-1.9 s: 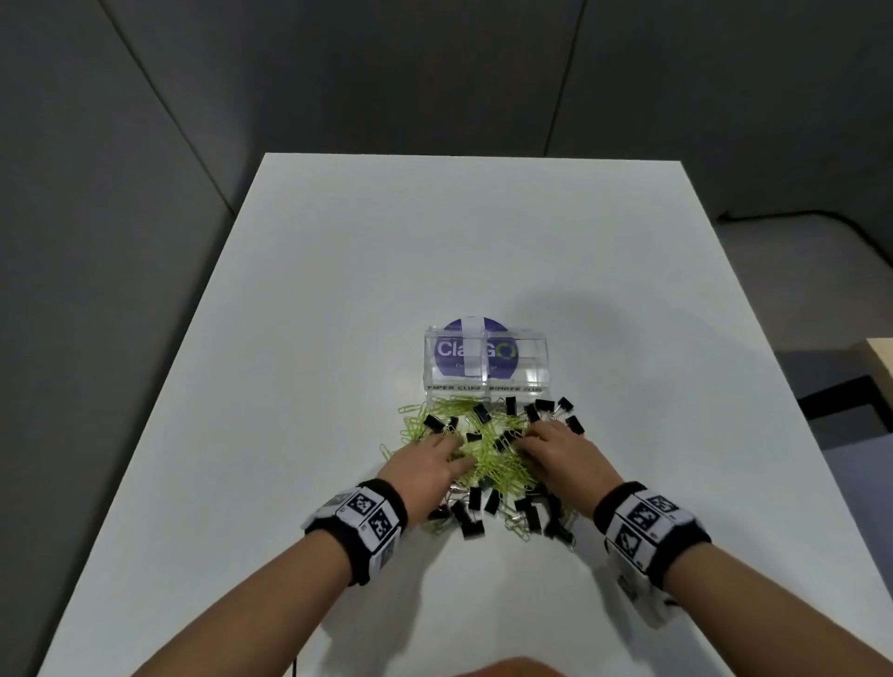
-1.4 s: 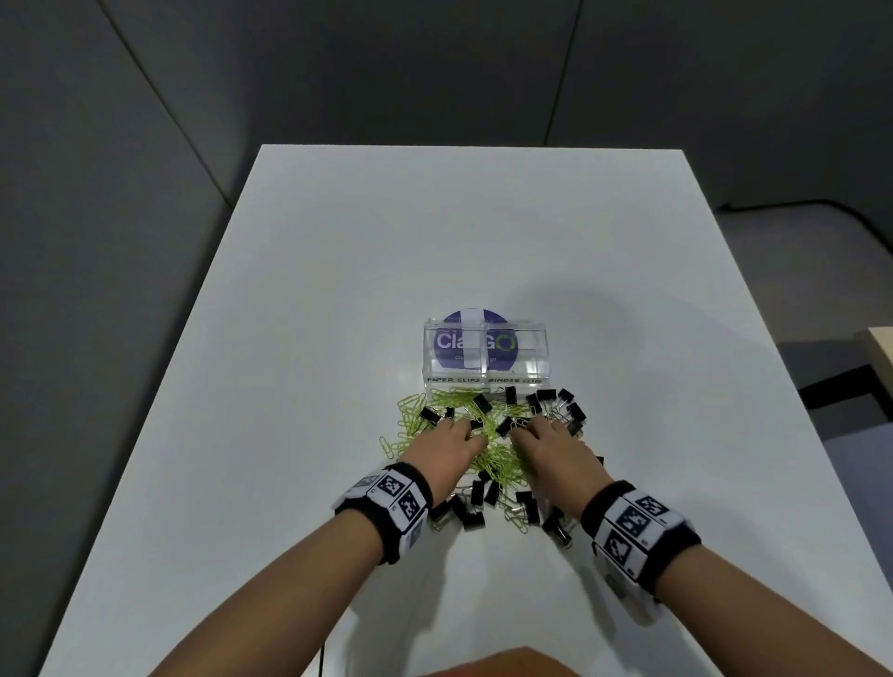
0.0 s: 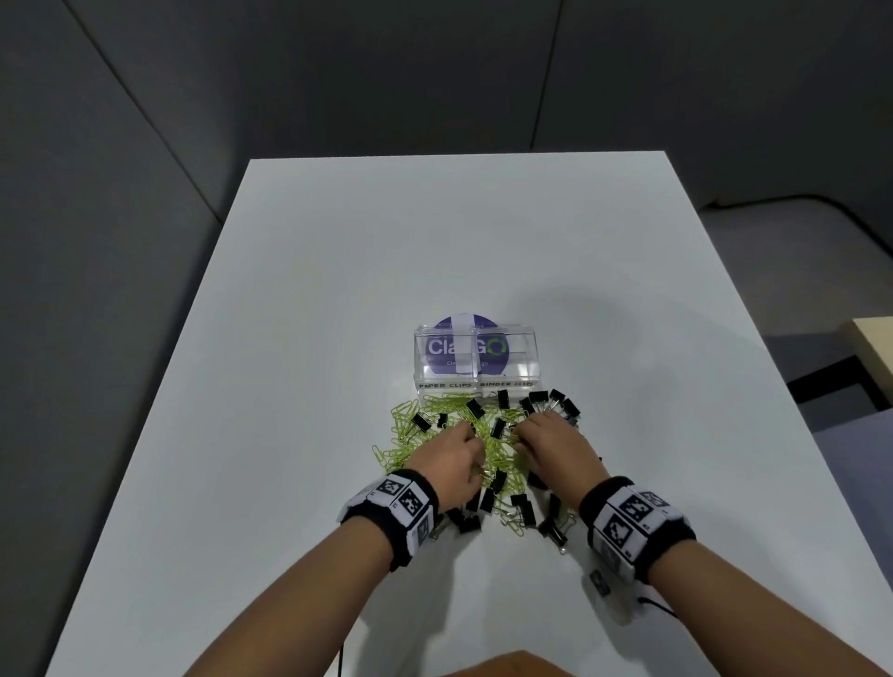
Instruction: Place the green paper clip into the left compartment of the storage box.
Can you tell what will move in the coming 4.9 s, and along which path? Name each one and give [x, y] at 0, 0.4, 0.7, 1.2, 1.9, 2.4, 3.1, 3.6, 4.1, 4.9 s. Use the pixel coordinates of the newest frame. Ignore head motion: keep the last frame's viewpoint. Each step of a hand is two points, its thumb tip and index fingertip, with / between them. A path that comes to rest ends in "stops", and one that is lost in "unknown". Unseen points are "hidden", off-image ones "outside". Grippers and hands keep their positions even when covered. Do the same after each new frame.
left hand: [481, 461]/[482, 452] [507, 452]/[496, 426] [483, 444]/[493, 433] [478, 434]/[488, 435] [472, 466]/[477, 449] [467, 452]/[478, 441] [412, 345]/[403, 362] [432, 337]/[429, 346] [457, 424]/[452, 429] [443, 436]/[456, 429]
right hand: [517, 448]/[518, 444] [559, 426]/[558, 438] [538, 427]/[554, 445] [513, 450]/[512, 440] [514, 455]/[519, 460] [517, 442]/[521, 451] [447, 323]/[453, 338] [446, 334]/[447, 342] [521, 423]/[508, 422] [529, 428]/[514, 422]

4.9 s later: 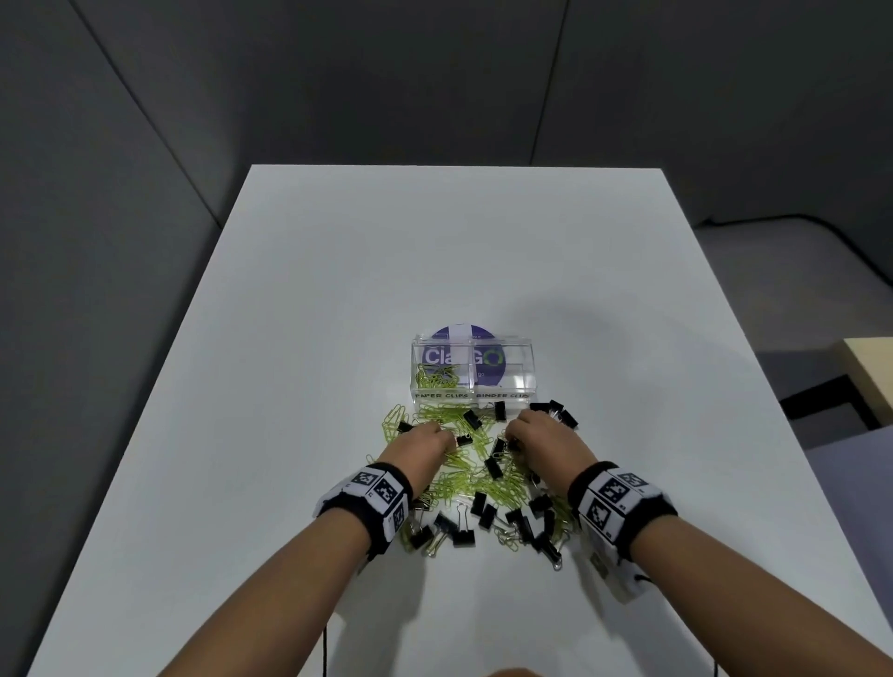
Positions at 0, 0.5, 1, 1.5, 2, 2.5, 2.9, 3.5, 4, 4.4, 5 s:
left hand: [438, 446]/[451, 440] [455, 465]/[453, 443] [408, 508]/[434, 480] [453, 474]/[449, 447] [433, 451]/[447, 444] [439, 448]/[447, 434] [445, 438]/[452, 429] [425, 423]/[411, 432] [395, 430]/[386, 438] [409, 439]/[394, 440] [419, 461]/[405, 459]
right hand: [524, 440]/[509, 434] [516, 472]/[488, 446] [461, 432]/[430, 406] [484, 466]/[474, 405] [475, 461]/[477, 424] [482, 444]/[486, 434] [491, 429]/[492, 428] [467, 421]/[473, 433] [454, 432]/[469, 433] [446, 461]/[452, 447] [467, 462]/[462, 455]

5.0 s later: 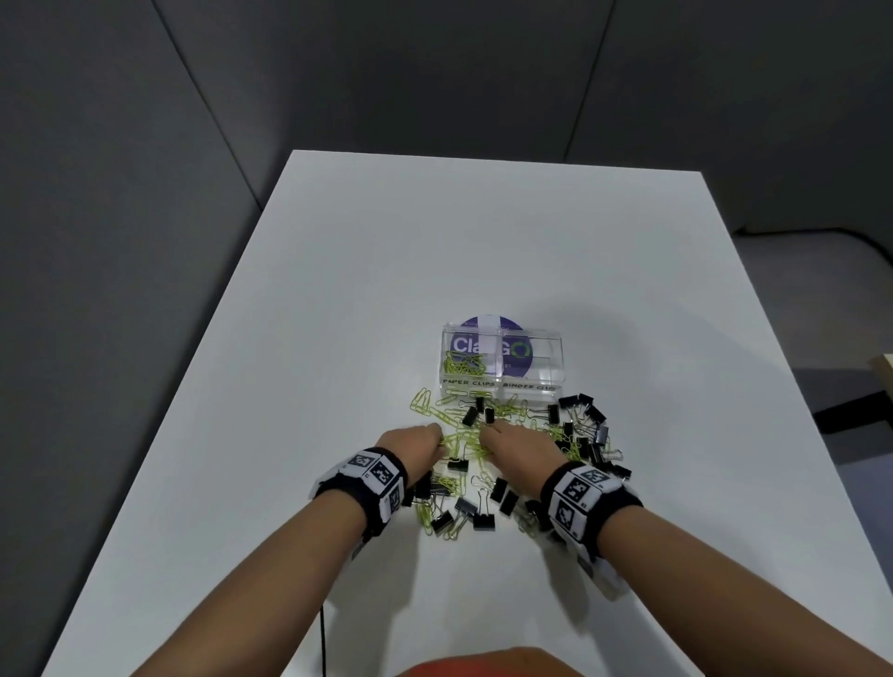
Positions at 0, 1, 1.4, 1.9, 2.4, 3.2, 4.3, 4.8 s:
left hand: [443, 444]/[429, 442] [427, 328]/[417, 338] [473, 344]/[470, 346] [488, 409]/[494, 402] [460, 419]/[456, 414] [444, 416]/[452, 401] [444, 467]/[483, 432] [446, 426]/[451, 417]
right hand: [491, 449]/[486, 442] [470, 349]/[472, 355] [507, 358]/[501, 358] [527, 420]/[500, 396] [509, 423]/[489, 401] [515, 430]/[498, 420] [518, 455]/[496, 420] [517, 429]/[484, 407]

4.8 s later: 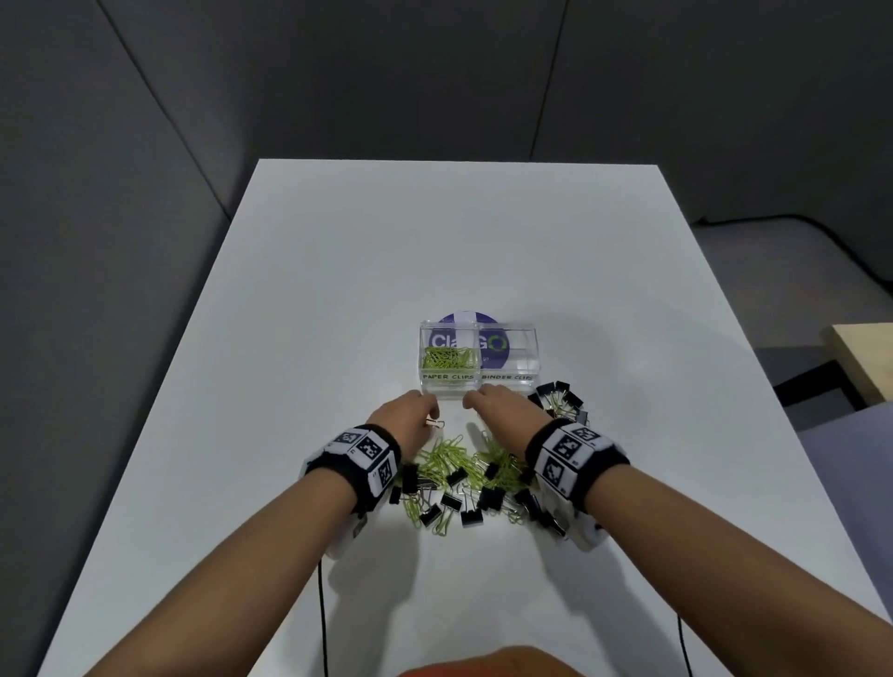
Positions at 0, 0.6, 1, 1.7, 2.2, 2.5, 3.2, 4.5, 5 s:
black binder clip: [431, 420] [469, 408] [416, 417] stops
black binder clip: hidden hidden hidden [551, 435] [561, 422] [474, 410] stops
left hand: [429, 421]/[433, 412] [463, 415]/[474, 410] [522, 419]/[544, 393] [492, 447]/[508, 436] [470, 417]/[473, 412] [435, 412]/[443, 403] [490, 441]/[528, 424] [504, 456]/[513, 443] [500, 454]/[511, 442]
right hand: [498, 418]/[464, 399] [549, 403]/[534, 394] [579, 419]/[562, 382] [553, 446]/[549, 426] [557, 426]/[553, 422] [474, 410]/[471, 406] [571, 443]/[561, 433] [535, 457]/[535, 446] [546, 455]/[519, 440]

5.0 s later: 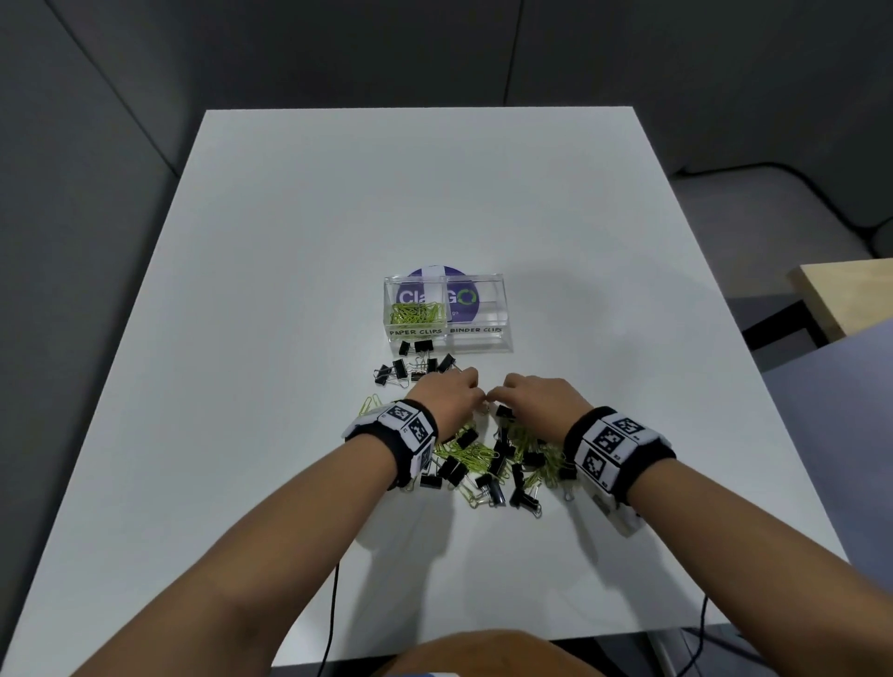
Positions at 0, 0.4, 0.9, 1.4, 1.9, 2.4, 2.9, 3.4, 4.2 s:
black binder clip: hidden [516, 405] [503, 371] [463, 354] [470, 377] stops
black binder clip: hidden hidden hidden hidden [562, 427] [536, 415] [540, 402] [481, 351] [480, 347]
black binder clip: hidden hidden hidden [374, 431] [374, 431] [375, 434] [375, 422] [394, 375] [365, 357]
left hand: [469, 406]/[481, 394] [459, 404]/[471, 396] [446, 373]/[451, 367] [390, 345]/[395, 346] [369, 389]/[384, 382] [387, 452]/[380, 419] [387, 423]/[371, 424] [411, 375]/[393, 385] [381, 353]/[363, 337]
right hand: [514, 404]/[488, 392] [513, 409]/[510, 398] [502, 369]/[491, 365] [467, 357]/[462, 343] [564, 411]/[567, 390] [542, 417]/[536, 403] [539, 404]/[539, 401] [471, 362]/[469, 335] [456, 436]/[467, 414]

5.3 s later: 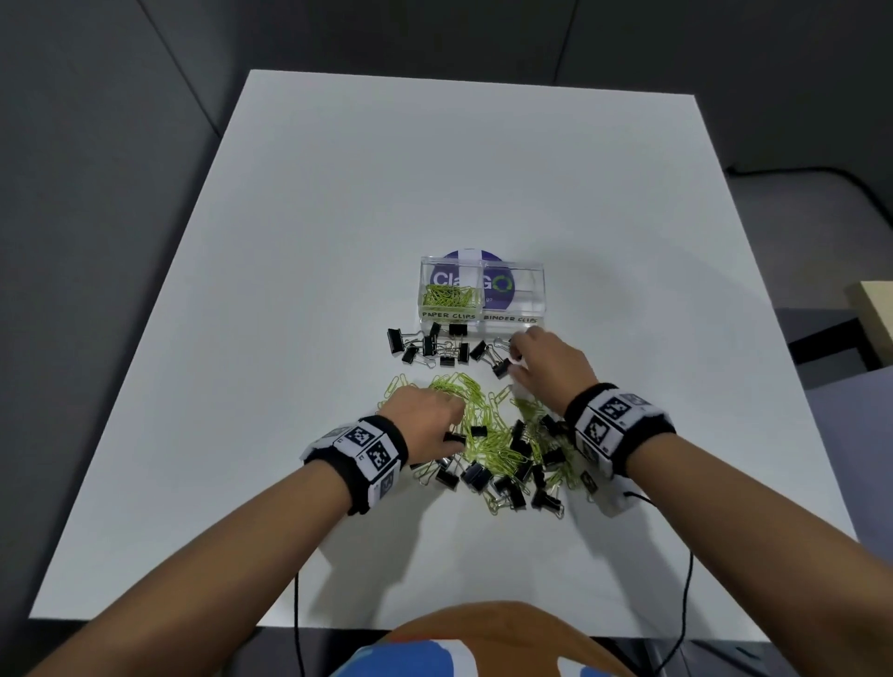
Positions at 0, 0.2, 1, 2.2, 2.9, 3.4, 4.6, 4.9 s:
black binder clip: [455, 437] [458, 436] [411, 346] hidden hidden hidden hidden hidden
black binder clip: hidden hidden hidden hidden hidden hidden [576, 438] [577, 407]
left hand: [469, 436]/[459, 410] [466, 437]/[451, 414] [411, 341]/[400, 341] [396, 439]/[395, 417] [429, 378]/[424, 378] [441, 330]/[443, 328] [445, 471]/[438, 453] [448, 429]/[440, 423]
right hand: [509, 362]/[512, 348] [515, 407]/[478, 382] [480, 426]/[470, 419] [440, 425]/[429, 411] [490, 375]/[492, 368] [520, 341]/[523, 323] [581, 446]/[582, 439] [567, 389]/[568, 395]

